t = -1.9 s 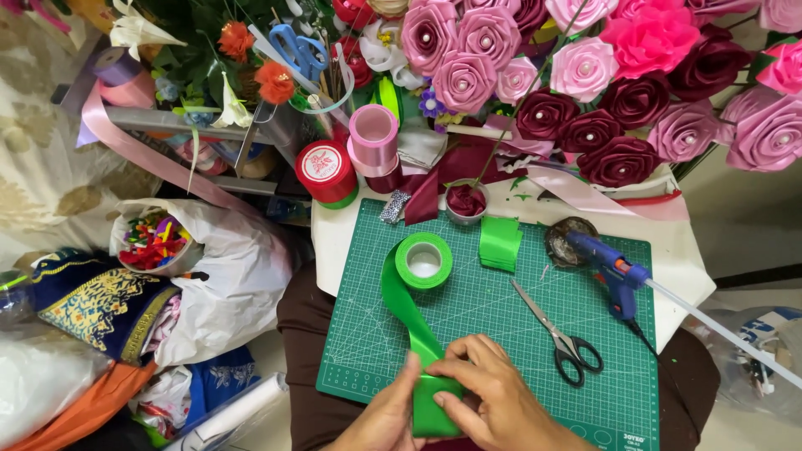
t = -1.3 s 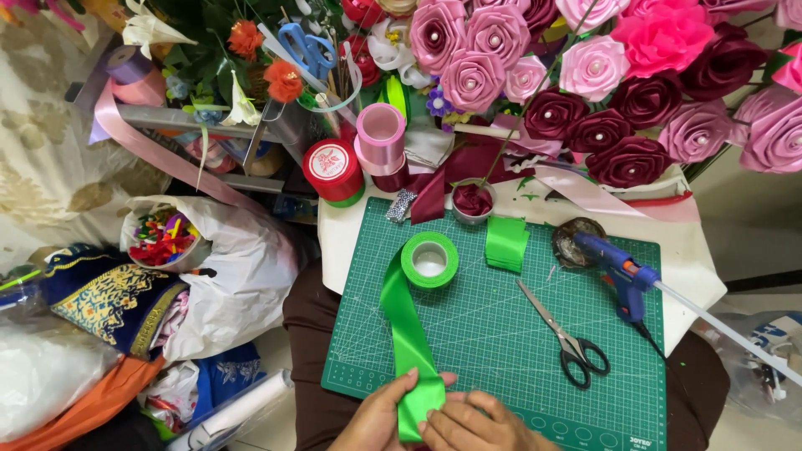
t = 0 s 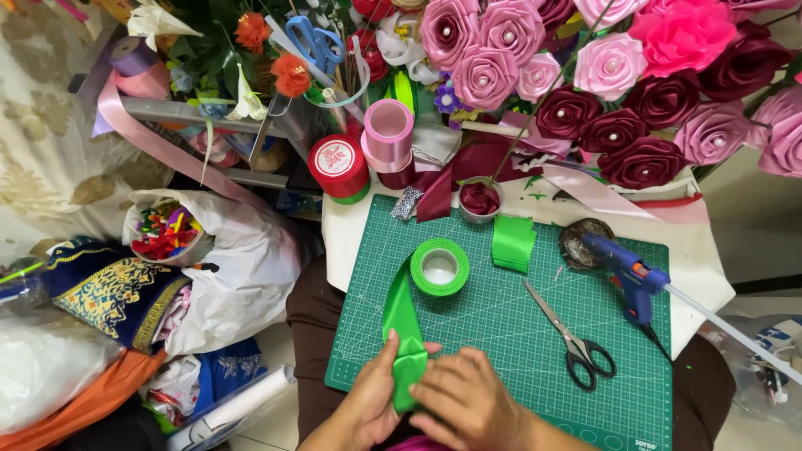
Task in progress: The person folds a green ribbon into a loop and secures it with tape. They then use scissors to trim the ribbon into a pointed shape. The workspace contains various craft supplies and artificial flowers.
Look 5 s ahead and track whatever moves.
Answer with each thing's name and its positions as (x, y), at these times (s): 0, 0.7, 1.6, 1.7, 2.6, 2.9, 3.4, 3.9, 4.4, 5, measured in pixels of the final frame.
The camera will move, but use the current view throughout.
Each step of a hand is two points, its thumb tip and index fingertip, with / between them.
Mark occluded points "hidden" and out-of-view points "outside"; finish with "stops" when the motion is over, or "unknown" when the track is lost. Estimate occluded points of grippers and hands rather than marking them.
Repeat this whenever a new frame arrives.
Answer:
folded green ribbon piece: (410, 378) (413, 394) (411, 378) (409, 380) (430, 389) (429, 398) (421, 371) (413, 370) (410, 389) (406, 366)
left hand: (394, 332)/(437, 347) (405, 325)/(441, 338) (413, 339)/(432, 352) (411, 341)/(439, 354) (432, 347)/(462, 355) (426, 337)/(458, 351) (399, 333)/(440, 336) (412, 342)/(436, 351) (398, 317)/(433, 328) (398, 325)/(419, 333)
right hand: (409, 409)/(413, 386) (416, 423)/(420, 417) (434, 355)/(438, 343) (444, 334)/(450, 323) (445, 414)/(433, 403) (435, 427)/(433, 419) (423, 360)/(416, 343) (423, 397)/(418, 382) (420, 415)/(419, 408) (407, 354)/(405, 337)

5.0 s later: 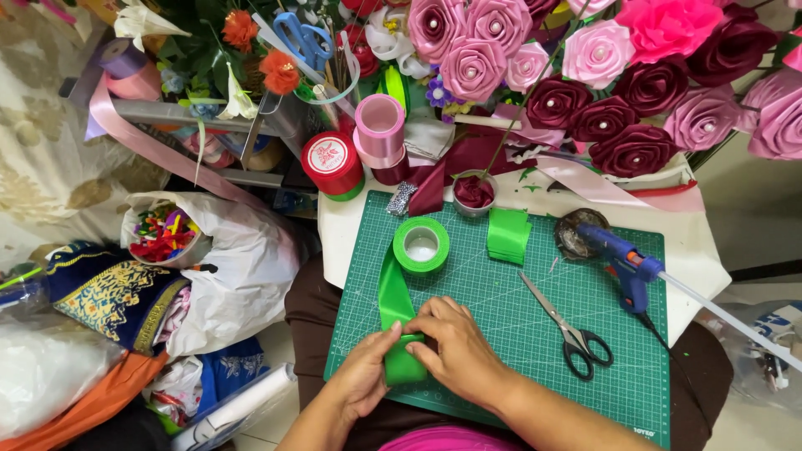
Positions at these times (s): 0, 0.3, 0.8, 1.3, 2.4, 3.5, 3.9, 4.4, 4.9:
folded green ribbon piece: (405, 360) (399, 358) (406, 383) (401, 358) (399, 345) (404, 369) (411, 381) (404, 346) (404, 356)
left hand: (396, 320)/(418, 328) (398, 323)/(418, 328) (396, 321)/(427, 328) (378, 311)/(412, 314) (389, 317)/(412, 323) (403, 330)/(426, 339) (412, 341)/(439, 345) (372, 316)/(429, 336) (411, 340)/(428, 341)
right hand: (406, 348)/(403, 332) (397, 385)/(402, 363) (412, 407)/(408, 399) (406, 351)/(400, 333) (407, 369)/(407, 356) (409, 399)/(414, 373) (425, 408)/(416, 399) (412, 340)/(412, 330) (407, 337)/(400, 327)

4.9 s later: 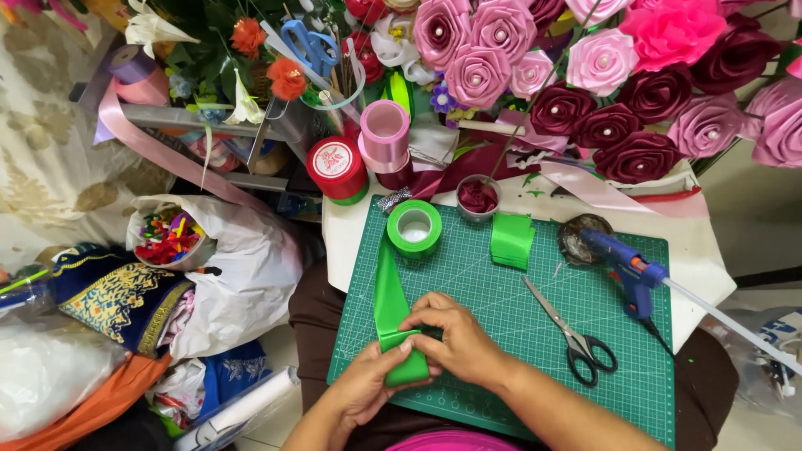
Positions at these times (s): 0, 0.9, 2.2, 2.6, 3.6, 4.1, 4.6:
folded green ribbon piece: (405, 358) (413, 376) (404, 377) (397, 374) (391, 379) (387, 386) (383, 385)
black-handled scissors: (570, 336) (570, 336) (566, 350) (512, 358) (472, 387) (451, 371) (449, 370)
left hand: (412, 343)/(429, 344) (420, 357)/(433, 359) (417, 360)/(442, 362) (409, 360)/(435, 362) (404, 366)/(431, 370) (398, 373)/(423, 378) (396, 372)/(422, 378)
right hand: (408, 339)/(401, 330) (403, 344)/(410, 298) (592, 379)/(590, 366) (517, 388)/(521, 390) (486, 414)/(471, 405) (467, 394)/(457, 388) (462, 398)/(463, 389)

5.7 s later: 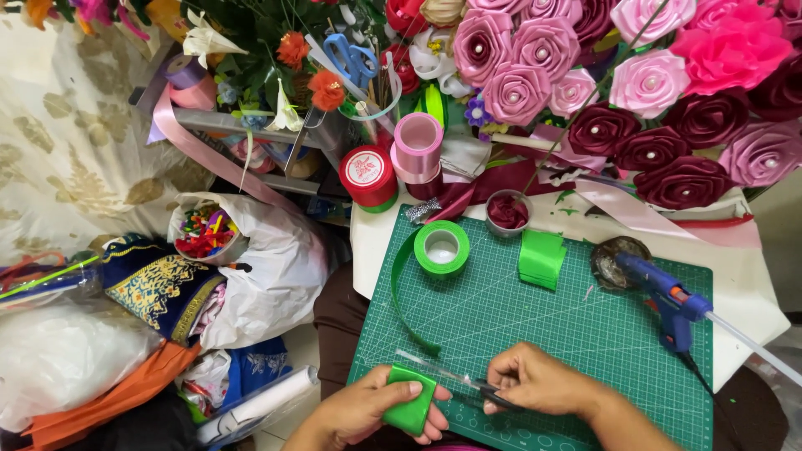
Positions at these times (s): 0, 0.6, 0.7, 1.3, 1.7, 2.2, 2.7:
folded green ribbon piece: (409, 400) (457, 366) (476, 371) (527, 368) (536, 379) (498, 340) (461, 306)
black-handled scissors: (476, 387) (555, 375) (550, 371) (551, 371) (553, 370) (550, 378) (561, 381)
left hand: (423, 386)/(447, 397) (453, 353)/(487, 338) (472, 363)/(505, 346) (508, 365)/(510, 339) (513, 371)/(519, 362) (481, 341)/(478, 331) (452, 316)/(461, 311)
right hand: (481, 409)/(494, 408) (572, 403)/(567, 388) (553, 394)/(545, 371) (532, 371)/(536, 368) (543, 390)/(547, 365) (568, 405)/(582, 381) (586, 416)/(596, 407)

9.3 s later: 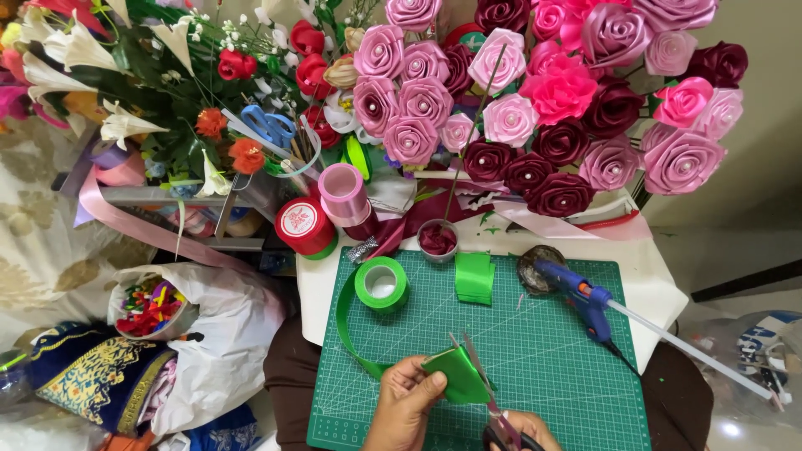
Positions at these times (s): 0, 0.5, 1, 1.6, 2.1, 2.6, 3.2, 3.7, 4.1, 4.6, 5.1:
folded green ribbon piece: (459, 376) (463, 382) (462, 383) (463, 381) (426, 354) (428, 356) (456, 384) (443, 364) (455, 334) (458, 329) (426, 322)
black-handled scissors: (494, 407) (496, 408) (499, 409) (498, 401) (528, 373) (508, 360) (473, 341) (473, 341) (473, 341) (473, 341) (504, 359)
left hand: (445, 375)/(443, 366) (451, 380)/(449, 371) (449, 380)/(445, 370) (451, 377)/(448, 371) (419, 359)/(425, 346) (417, 358)/(426, 343) (437, 376)/(439, 368) (453, 371)/(451, 345) (455, 348)/(459, 338) (453, 344)/(455, 344) (418, 332)/(430, 326)

